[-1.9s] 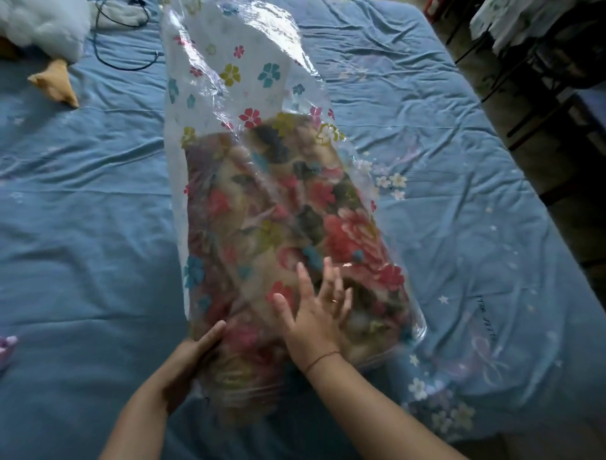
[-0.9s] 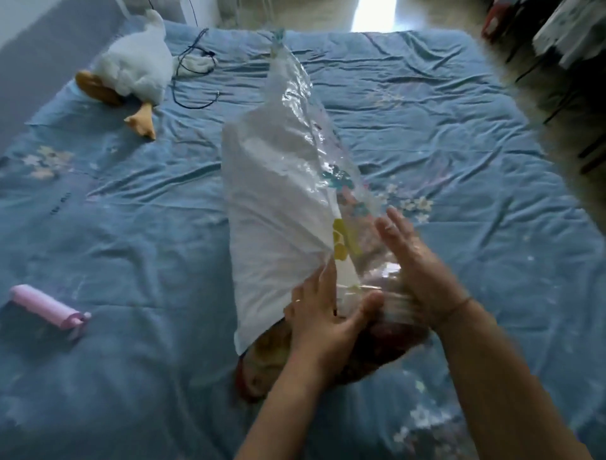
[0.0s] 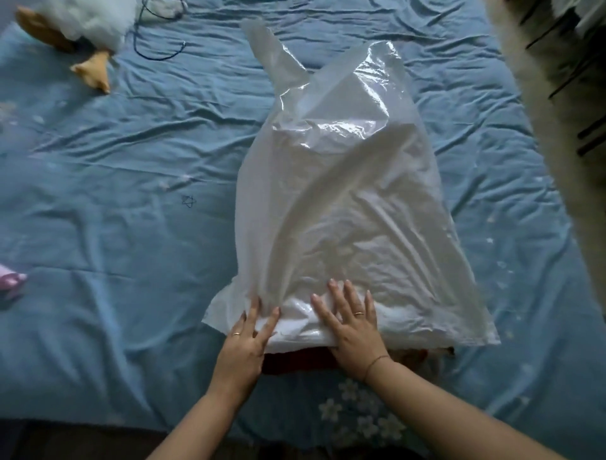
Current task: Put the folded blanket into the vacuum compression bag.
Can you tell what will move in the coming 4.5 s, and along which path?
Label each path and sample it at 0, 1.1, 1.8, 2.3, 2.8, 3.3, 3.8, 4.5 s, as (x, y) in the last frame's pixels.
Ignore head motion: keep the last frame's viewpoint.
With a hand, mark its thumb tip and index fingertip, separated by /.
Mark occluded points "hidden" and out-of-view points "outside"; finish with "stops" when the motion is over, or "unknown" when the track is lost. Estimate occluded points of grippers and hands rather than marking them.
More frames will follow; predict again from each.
flower-print vacuum bag: (341, 213) (334, 225) (334, 205) (324, 201) (290, 226) (76, 204) (61, 219) (104, 214)
folded floral blanket: (312, 360) hidden hidden hidden hidden (91, 230) (84, 261) (121, 251)
left hand: (255, 346)/(276, 305) (292, 293)/(253, 268) (320, 300)/(286, 271) (309, 299)/(271, 272) (252, 285)/(233, 263) outside (44, 293)/outside (79, 291)/(24, 289)
right hand: (326, 353)/(316, 291) (338, 278)/(353, 234) (377, 280)/(395, 247) (402, 244)/(399, 249) (355, 234)/(349, 222) outside/(60, 244) (118, 281)/(195, 247) (174, 262)/(201, 259)

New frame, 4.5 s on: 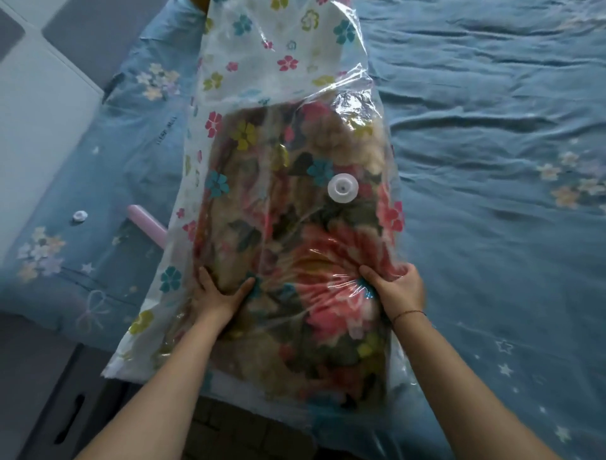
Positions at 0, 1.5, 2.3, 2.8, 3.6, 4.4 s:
flower-print vacuum bag: (284, 199) (514, 197) (478, 209) (460, 189) (368, 180) (506, 207)
folded floral blanket: (295, 242) (520, 221) (492, 226) (472, 214) (362, 185) (504, 214)
left hand: (251, 277)/(200, 264) (461, 287)/(429, 243) (341, 259)/(333, 261) (456, 287)/(412, 243) (285, 211)/(307, 223) (452, 297)/(419, 270)
right hand: (358, 266)/(383, 266) (582, 289)/outside outside (510, 277)/(586, 240) unknown

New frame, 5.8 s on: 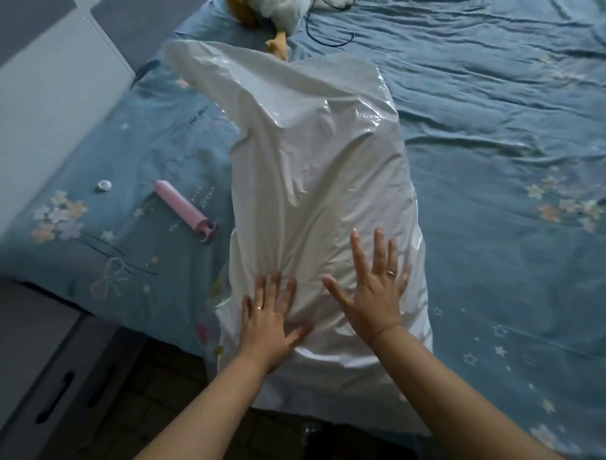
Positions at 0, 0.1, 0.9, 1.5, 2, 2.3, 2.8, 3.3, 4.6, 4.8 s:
flower-print vacuum bag: (322, 228) (320, 223) (371, 229) (544, 157) outside outside (597, 212) outside (501, 235) (522, 232)
folded floral blanket: hidden hidden hidden (464, 115) (578, 186) (586, 196) (574, 189) (580, 204) (498, 225) (500, 226)
left hand: (312, 323)/(290, 276) (308, 325)/(288, 278) (298, 247)/(316, 259) outside outside (593, 275)/(566, 234) (578, 250)/(529, 224) (553, 289)/(473, 266) (322, 349)/(318, 363) (352, 302)/(329, 304)
right hand: (327, 276)/(356, 230) (317, 280)/(344, 240) (294, 282)/(360, 241) outside/(601, 169) outside outside outside outside (525, 305)/(537, 258) (521, 318)/(542, 267)

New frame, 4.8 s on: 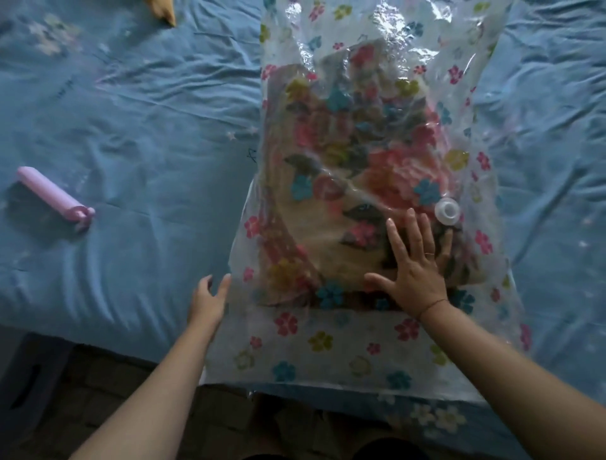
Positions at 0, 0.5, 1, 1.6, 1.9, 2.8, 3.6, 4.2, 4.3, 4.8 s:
flower-print vacuum bag: (369, 190) (366, 184) (367, 161) (362, 137) (362, 144) (339, 161) (329, 162) (339, 164) (340, 163) (346, 163)
folded floral blanket: (360, 185) (354, 176) (359, 153) (359, 127) (358, 146) stops
left hand: (227, 276)/(212, 280) (322, 252)/(301, 202) (317, 249)/(304, 191) (288, 206)/(290, 158) (282, 252)/(270, 211) (199, 271)/(199, 280) (213, 264)/(213, 278) (220, 261)/(209, 275) (218, 260)/(210, 271) (251, 271)/(247, 278)
right hand: (367, 274)/(390, 223) (345, 236)/(371, 189) (360, 240)/(376, 197) (366, 197)/(376, 155) (364, 278)/(375, 253) (199, 262)/(195, 270) (233, 269)/(231, 276) (268, 269)/(272, 274) (271, 269)/(273, 273) (268, 270)/(269, 275)

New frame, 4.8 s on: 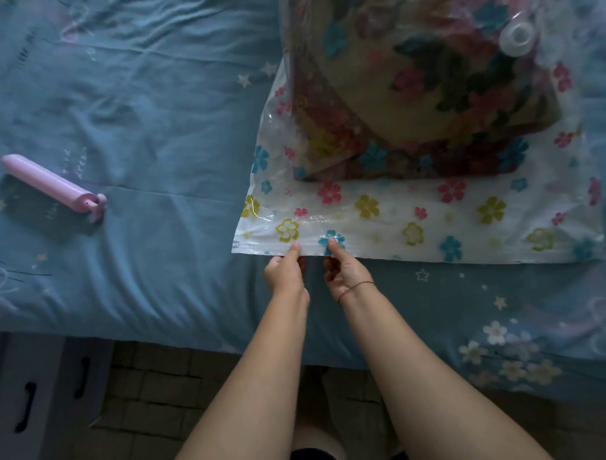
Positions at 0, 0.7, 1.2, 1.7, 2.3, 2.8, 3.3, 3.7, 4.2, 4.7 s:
flower-print vacuum bag: (417, 90) (430, 91) (439, 87) (453, 88) (475, 85) (485, 82) (480, 80) (497, 81) (502, 82) (504, 82)
left hand: (303, 244)/(301, 253) (339, 239)/(332, 252) (345, 240)/(339, 247) (423, 246)/(421, 253) (476, 247)/(468, 250) (502, 249)/(495, 252) (532, 238)/(512, 253) (588, 254)/(583, 256) (588, 249)/(592, 252) (587, 243)/(582, 247)
right hand: (324, 240)/(327, 246) (375, 241)/(381, 246) (414, 241)/(420, 246) (421, 243)/(424, 249) (506, 236)/(503, 250) (510, 243)/(515, 251) (582, 237)/(585, 244) (587, 243)/(588, 251) outside/(604, 246) outside

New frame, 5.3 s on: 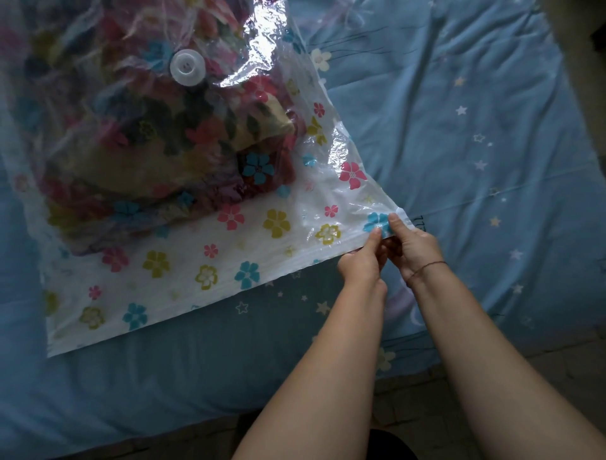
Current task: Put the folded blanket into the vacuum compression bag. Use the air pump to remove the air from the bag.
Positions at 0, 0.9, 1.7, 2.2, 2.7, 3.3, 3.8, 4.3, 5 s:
flower-print vacuum bag: (169, 128) (168, 126) (180, 97) (167, 160) (148, 221) (176, 216) stops
folded floral blanket: (154, 114) (154, 114) (134, 97) (102, 175) (98, 244) (146, 232) stops
left hand: (383, 232)/(378, 236) (382, 229)/(380, 231) (2, 327)/(1, 343) outside outside outside outside outside outside
right hand: (385, 214)/(384, 221) (386, 222)/(382, 228) (260, 268)/(256, 274) (215, 388)/(212, 399) outside outside outside outside outside

